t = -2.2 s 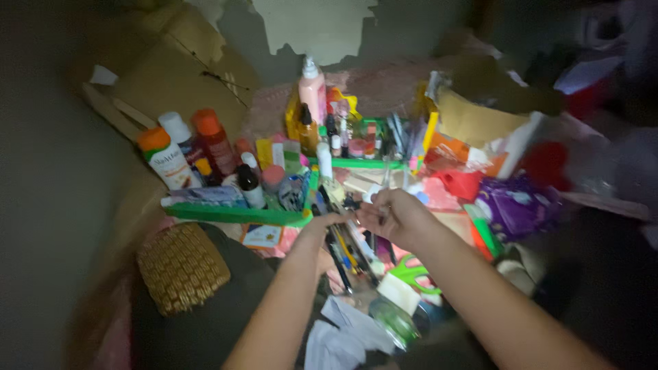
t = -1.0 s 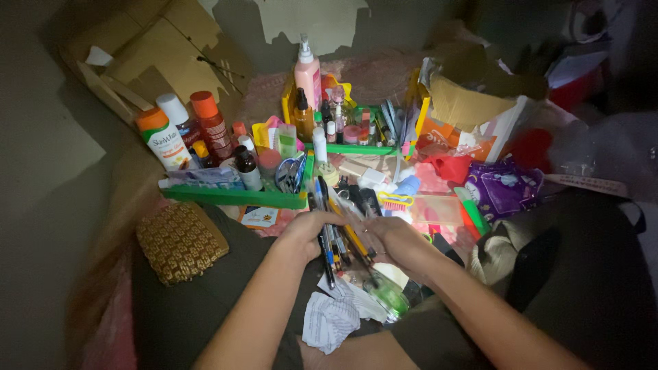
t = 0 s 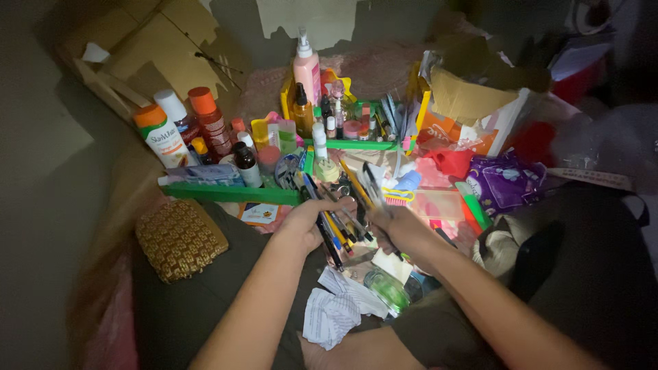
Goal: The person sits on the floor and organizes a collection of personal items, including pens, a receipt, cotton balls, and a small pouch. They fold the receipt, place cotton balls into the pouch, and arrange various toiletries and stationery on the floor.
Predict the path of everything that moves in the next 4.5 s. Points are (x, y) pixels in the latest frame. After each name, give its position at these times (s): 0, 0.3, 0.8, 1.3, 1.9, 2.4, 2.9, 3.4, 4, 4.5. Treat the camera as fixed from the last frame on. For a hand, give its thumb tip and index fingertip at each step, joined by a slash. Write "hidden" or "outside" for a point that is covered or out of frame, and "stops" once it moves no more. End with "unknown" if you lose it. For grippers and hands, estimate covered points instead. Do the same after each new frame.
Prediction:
bundle of pens and pencils: (337, 216) (343, 220) (344, 219) (344, 212) (352, 214) (347, 187) (335, 193) (328, 203) (346, 195) (351, 188)
left hand: (337, 204)/(347, 201) (346, 205)/(348, 203) (345, 212)/(347, 210) (336, 206)/(347, 202) (345, 189)/(355, 198) (362, 194)/(355, 189) (358, 204)/(349, 188) (355, 217)/(337, 191) (309, 199)/(328, 206) (320, 216)/(349, 211)
right hand: (366, 213)/(374, 232) (349, 221)/(358, 224) (354, 216)/(354, 226) (347, 227)/(347, 229) (346, 231)/(347, 225) (331, 229)/(331, 204) (332, 211)/(332, 221) (327, 220)/(326, 202) (337, 186)/(339, 184) (327, 190)/(323, 190)

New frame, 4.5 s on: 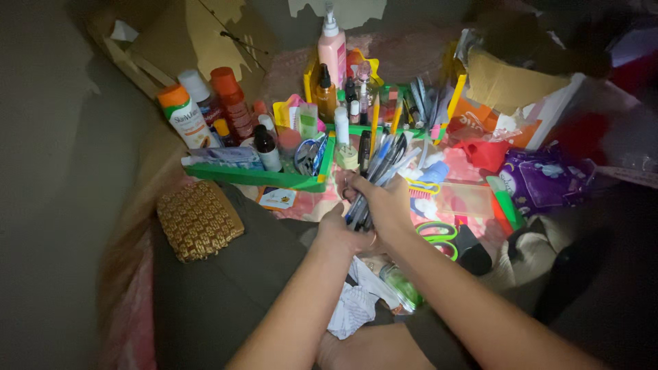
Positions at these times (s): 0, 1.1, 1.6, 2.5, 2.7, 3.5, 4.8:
bundle of pens and pencils: (376, 175) (461, 198) (319, 181) (272, 237) stops
black stapler: (394, 191) (394, 191) (394, 191) (377, 181) (390, 202) (371, 214) (379, 208)
paper receipt with pink mark: (374, 282) (374, 282) (374, 282) (374, 282) (374, 282) (374, 282) (326, 202)
left hand: (341, 203)/(371, 199) (339, 223)/(336, 223) (309, 188)/(310, 194) (329, 199)/(325, 208) (351, 210)/(353, 215) (366, 175)/(365, 187) (328, 206)/(325, 196)
right hand: (351, 176)/(346, 175) (365, 207)/(371, 214) (326, 208)/(332, 198) (365, 206)/(377, 182) (397, 216)/(410, 203) (368, 198)/(360, 200) (389, 189)/(396, 201)

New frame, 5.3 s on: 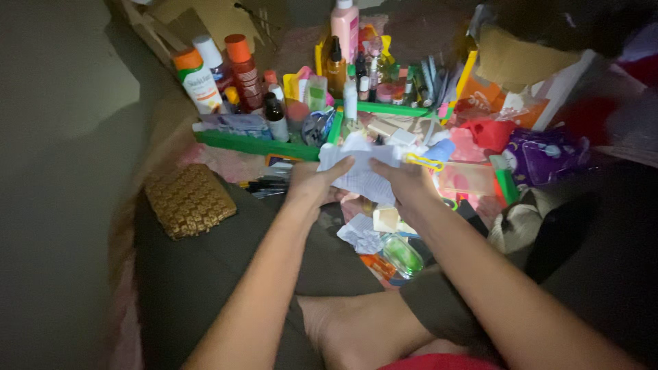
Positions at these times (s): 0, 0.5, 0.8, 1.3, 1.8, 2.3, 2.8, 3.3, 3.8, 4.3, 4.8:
paper receipt with pink mark: (360, 170) (361, 172) (373, 166) (389, 158) (404, 173) (388, 210) (409, 207) (405, 205) (404, 182) (400, 186) (379, 203)
long crumpled paper receipt: (361, 233) (361, 233) (361, 233) (364, 239) (348, 192) (352, 161) (341, 158) (347, 163) (354, 155) (351, 166) (364, 160)
left hand: (353, 163)/(349, 168) (306, 155)/(319, 154) (317, 156)/(315, 163) (374, 236)/(374, 215) (341, 182)/(337, 183) (349, 166)/(355, 170) (327, 159)/(329, 161) (337, 163)/(330, 159) (326, 180)/(326, 174) (320, 183)/(320, 181) (389, 176)/(378, 194)
right hand: (376, 161)/(374, 159) (409, 154)/(409, 158) (441, 150)/(440, 159) (414, 155)/(407, 150) (415, 153)/(409, 159) (374, 160)/(371, 170) (396, 149)/(385, 146) (397, 153)/(387, 151) (422, 150)/(410, 146) (416, 154)/(402, 152) (406, 137)/(418, 143)

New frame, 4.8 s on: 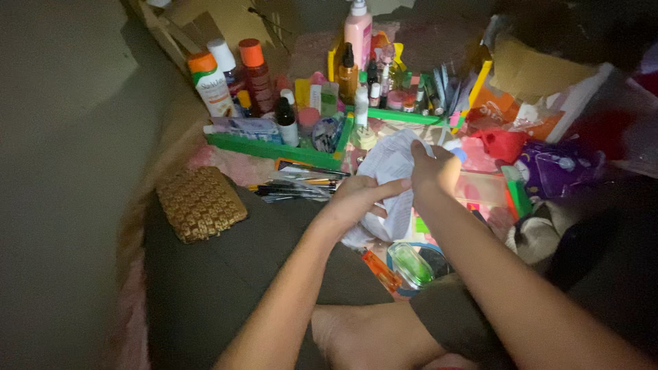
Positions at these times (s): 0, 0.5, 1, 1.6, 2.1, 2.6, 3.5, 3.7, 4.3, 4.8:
paper receipt with pink mark: (389, 211) (317, 190) (346, 211) hidden hidden hidden hidden hidden hidden hidden
long crumpled paper receipt: (386, 170) (403, 209) (379, 219) (377, 207) (374, 188) (401, 172) (362, 162) (366, 162) (329, 156) (333, 178)
left hand: (400, 184)/(387, 202) (320, 175)/(312, 176) (358, 174)/(346, 176) (345, 178)/(344, 163) (380, 175)/(379, 169) (387, 191)/(378, 176) (357, 177)/(352, 164) (364, 171)/(359, 159) (306, 146)/(311, 146) (304, 157)/(298, 153)
right hand: (416, 145)/(428, 150) (404, 141)/(400, 142) (366, 159)/(369, 162) (372, 146)/(381, 147) (383, 135)/(395, 142) (422, 135)/(416, 141) (374, 157)/(371, 166) (375, 148)/(379, 168) (355, 183)/(357, 185) (395, 189)/(385, 185)

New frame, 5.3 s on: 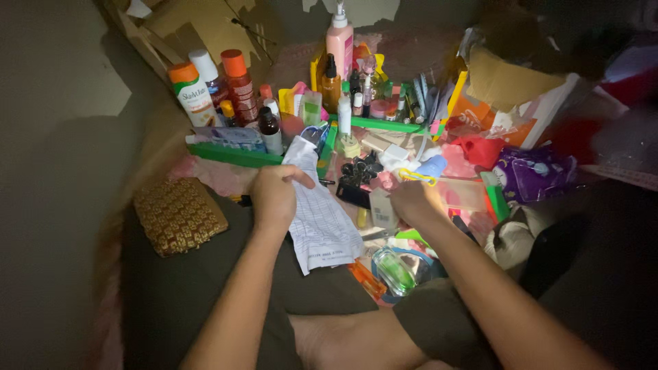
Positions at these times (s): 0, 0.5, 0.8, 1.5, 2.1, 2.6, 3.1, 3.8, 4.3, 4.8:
long crumpled paper receipt: (317, 211) (341, 257) stops
small cream box with barcode: (383, 209) (368, 181) (335, 177) (336, 179) (342, 183) (346, 185) (345, 185) (377, 149) (378, 111) (368, 119)
white cotton wad: (396, 158) (396, 158) (390, 165) (380, 178) hidden hidden hidden hidden (377, 187) (377, 187)
left hand: (287, 188)/(308, 184) (379, 199)/(362, 163) (349, 190)/(328, 187) (343, 197)/(336, 197) (343, 199)/(345, 189) (342, 174)/(347, 183) (331, 173)/(333, 193) (339, 169)/(340, 170) (318, 191)/(319, 186) (337, 193)/(339, 188)
right hand: (401, 215)/(406, 219) (377, 170)/(375, 182) (377, 152)/(377, 165) (378, 149)/(393, 155) (371, 166)/(393, 125) (373, 168)/(387, 130) (367, 148)/(350, 153) (370, 180)/(380, 166) (371, 138)/(386, 135) (370, 144)/(381, 130)

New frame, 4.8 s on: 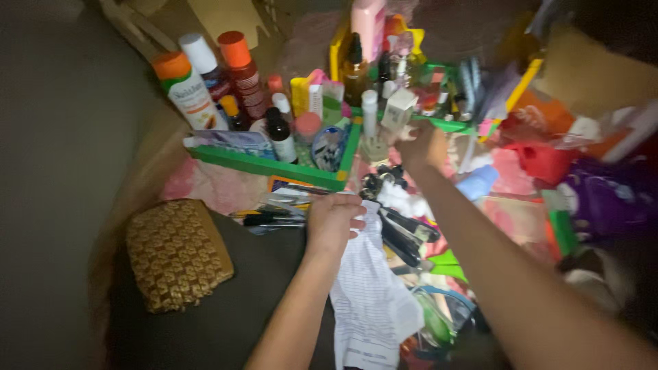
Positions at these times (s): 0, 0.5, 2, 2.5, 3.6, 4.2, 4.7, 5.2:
small light blue pouch: (476, 184) (463, 185) (371, 165) (435, 136) (399, 142) (407, 151) (419, 123) (401, 111)
left hand: (358, 209)/(359, 202) (366, 211)/(374, 202) (384, 158)/(365, 170) (402, 169)/(400, 154) (378, 206)/(382, 188) (369, 221)/(382, 206) (366, 205)/(369, 197) (360, 198)/(370, 187)
right hand: (397, 142)/(412, 124) (477, 181)/(515, 174) (398, 185)/(391, 167) (411, 161)/(429, 151) (411, 180)/(415, 162) (395, 187)/(393, 178) (395, 142)/(440, 91) (391, 147)/(403, 118)

